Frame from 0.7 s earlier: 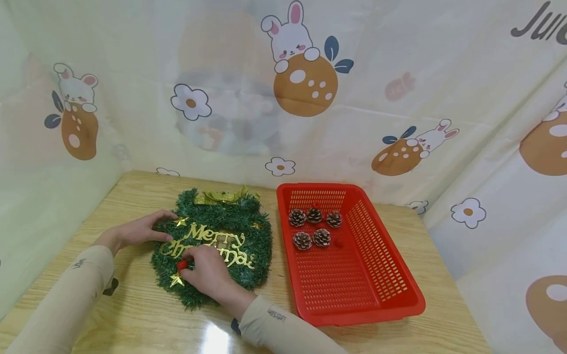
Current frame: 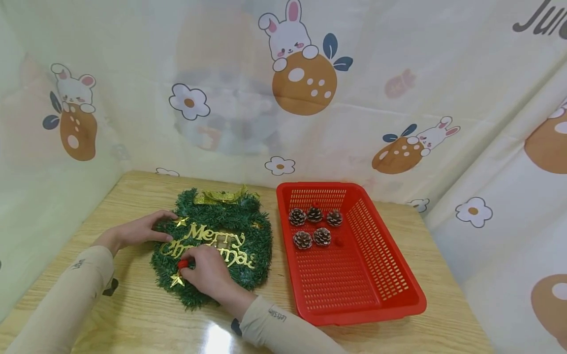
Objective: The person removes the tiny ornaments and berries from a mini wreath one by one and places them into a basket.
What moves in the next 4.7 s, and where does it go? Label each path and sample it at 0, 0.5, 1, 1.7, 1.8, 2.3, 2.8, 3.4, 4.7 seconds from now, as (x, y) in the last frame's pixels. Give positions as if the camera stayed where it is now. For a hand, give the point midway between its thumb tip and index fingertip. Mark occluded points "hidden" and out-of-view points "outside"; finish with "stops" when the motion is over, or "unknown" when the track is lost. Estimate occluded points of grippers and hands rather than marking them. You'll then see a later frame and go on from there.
small red berry ornament: (183, 264) (184, 259) (184, 239) (214, 207) (219, 203) (245, 199) (272, 182) (300, 183) hidden
right hand: (194, 264) (194, 259) (194, 240) (223, 207) (228, 204) (254, 198) (280, 182) (307, 184) (337, 196)

